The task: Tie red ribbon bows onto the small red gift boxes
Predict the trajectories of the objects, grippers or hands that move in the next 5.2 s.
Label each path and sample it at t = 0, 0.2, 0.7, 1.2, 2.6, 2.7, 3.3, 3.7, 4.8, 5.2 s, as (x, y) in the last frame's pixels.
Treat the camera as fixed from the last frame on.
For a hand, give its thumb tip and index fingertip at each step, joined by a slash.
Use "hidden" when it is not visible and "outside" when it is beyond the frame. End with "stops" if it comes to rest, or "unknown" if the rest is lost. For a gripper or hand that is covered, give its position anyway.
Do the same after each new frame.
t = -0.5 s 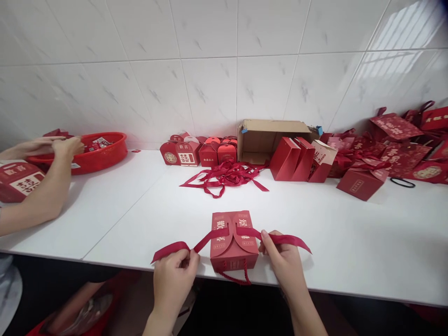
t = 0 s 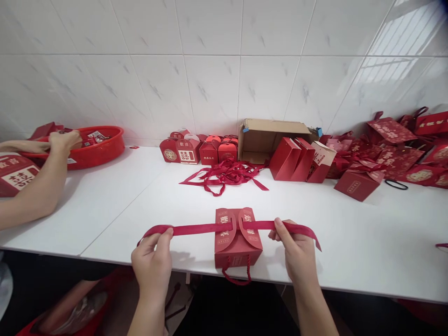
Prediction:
small red gift box with cord handles: (237, 237) (236, 239) (237, 248) (237, 255) (237, 255) (237, 255) (234, 235) (236, 236) (239, 248) (239, 250)
red satin ribbon: (234, 226) (236, 221) (237, 222) (236, 231) (231, 202) (235, 211) (233, 220) (232, 220) (235, 228) (239, 230)
left hand: (170, 231)/(170, 247) (172, 222)/(170, 238) (172, 183)/(171, 186) (211, 155)/(211, 152) (194, 194)/(186, 171) (178, 205)/(166, 189) (175, 235)/(174, 226) (220, 225)/(217, 212) (231, 229)/(233, 218) (233, 231)/(244, 227)
right hand: (276, 221)/(276, 238) (283, 213)/(284, 230) (301, 182)/(296, 180) (283, 148)/(268, 154) (281, 195)/(270, 185) (292, 203)/(285, 197) (303, 217)/(307, 207) (251, 214)/(240, 202) (241, 229)/(240, 216) (249, 233)/(245, 232)

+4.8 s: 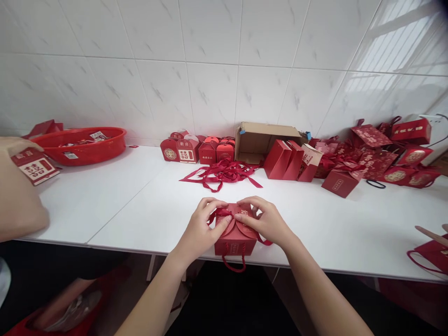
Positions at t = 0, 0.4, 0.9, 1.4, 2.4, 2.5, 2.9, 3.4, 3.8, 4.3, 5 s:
red satin ribbon: (232, 215) (235, 216) (236, 214) (235, 213) (234, 218) (235, 217) (233, 216) (235, 219) (237, 219) (239, 218) (241, 211)
left hand: (228, 215)/(230, 206) (230, 216)/(239, 214) (230, 215)/(237, 217) (228, 213)/(228, 198) (232, 224)/(232, 220) (231, 222)/(230, 213) (220, 203)/(212, 223) (223, 212)/(207, 226) (222, 211)/(204, 223) (225, 212)/(218, 211) (234, 204)/(232, 200)
right hand: (237, 215)/(236, 206) (244, 219)/(240, 218) (248, 216)/(249, 221) (248, 219)/(245, 201) (238, 233)/(237, 220) (239, 232)/(240, 217) (248, 223)/(254, 219) (254, 217)/(261, 230) (256, 219)/(262, 230) (264, 212)/(267, 230) (238, 213)/(231, 205)

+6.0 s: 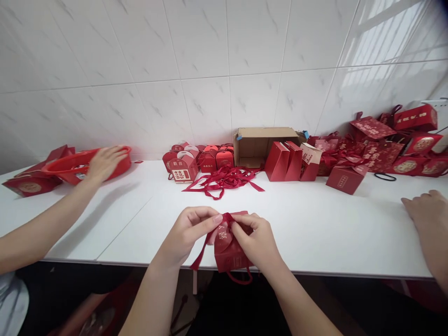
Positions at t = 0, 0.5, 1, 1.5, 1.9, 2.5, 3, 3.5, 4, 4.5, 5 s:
small red gift box with cord handles: (232, 245) (234, 247) (234, 246) (234, 244) (236, 245) (236, 240) (237, 242) (238, 247) (239, 249) (242, 248) (243, 248)
red satin ribbon: (226, 219) (231, 216) (232, 217) (230, 216) (232, 218) (239, 213) (239, 221) (237, 226) (232, 226) (237, 224) (235, 225)
left hand: (224, 217)/(220, 234) (227, 206)/(232, 204) (229, 224)/(224, 219) (229, 219)/(225, 215) (231, 220)/(225, 214) (237, 222)/(231, 223) (234, 225)/(236, 226) (231, 227)/(234, 228) (225, 217)/(226, 222) (229, 223)/(233, 219) (230, 220)/(235, 222)
right hand: (233, 223)/(223, 219) (231, 222)/(228, 233) (236, 219)/(241, 217) (238, 223)/(233, 220) (236, 223)/(233, 231) (242, 216)/(236, 225) (251, 227)/(245, 225) (254, 225)/(242, 221) (250, 229)/(229, 229) (247, 236)/(231, 240) (253, 227)/(233, 230)

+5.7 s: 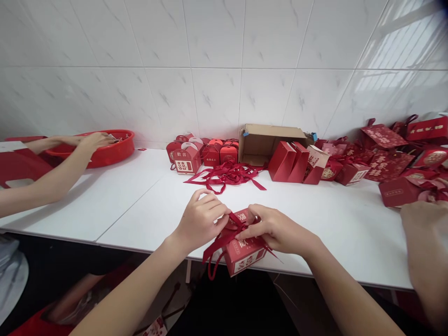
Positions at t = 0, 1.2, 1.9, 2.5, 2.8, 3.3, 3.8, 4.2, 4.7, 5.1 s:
small red gift box with cord handles: (244, 244) (244, 246) (242, 244) (241, 245) (239, 245) (237, 244) (302, 214) (340, 190) stops
red satin ribbon: (234, 226) (238, 224) (245, 222) (243, 224) (241, 225) (235, 228) (310, 199) (345, 178) stops
left hand: (225, 210)/(229, 217) (249, 219)/(245, 223) (245, 225)/(240, 223) (245, 224)/(241, 227) (242, 225)/(239, 226) (202, 200)/(214, 201) (211, 221)/(210, 212) (210, 221)/(209, 212) (217, 236)/(211, 213) (224, 187)/(208, 177)
right hand: (258, 231)/(237, 240) (255, 229)/(240, 241) (260, 219)/(260, 213) (256, 211)/(263, 229) (257, 212)/(260, 227) (262, 284)/(255, 205) (292, 229)/(332, 212) (289, 240)/(293, 225) (230, 270)/(225, 234) (223, 202)/(228, 185)

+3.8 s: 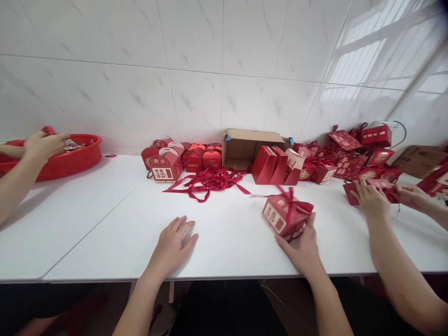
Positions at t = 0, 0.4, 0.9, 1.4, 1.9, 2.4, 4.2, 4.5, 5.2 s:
small red gift box with cord handles: (286, 217) (316, 190) stops
red satin ribbon: (291, 202) (319, 179) stops
pile of red ribbons: (209, 181) (209, 181) (209, 181) (209, 181) (218, 178) (215, 177) (223, 186) (224, 184) (212, 178)
left hand: (195, 234)/(194, 224) (194, 234)/(193, 224) (203, 250)/(195, 225) (208, 195)/(192, 186) (209, 189)/(209, 180) (205, 190)/(212, 182) (218, 199)/(220, 197) (220, 196)/(220, 190) (193, 185)/(190, 181)
right hand: (277, 234)/(311, 213) (275, 244)/(278, 229) (218, 288)/(212, 248) (208, 212)/(213, 192) unknown

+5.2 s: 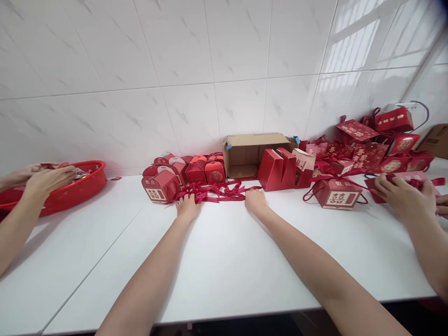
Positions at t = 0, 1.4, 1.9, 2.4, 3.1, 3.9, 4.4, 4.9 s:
pile of red ribbons: (217, 192) (265, 199) stops
red satin ribbon: hidden hidden hidden hidden (299, 213) (263, 294) stops
small red gift box with cord handles: (160, 187) (160, 187) (160, 187) (176, 193) (207, 273) (216, 307) (221, 312) (220, 313)
left hand: (198, 201)/(194, 197) (238, 201)/(233, 184) (162, 191)/(124, 194) (179, 202)/(162, 193) (201, 228)/(203, 216) (213, 246)/(220, 240) (217, 249)/(223, 242) (217, 250)/(224, 244)

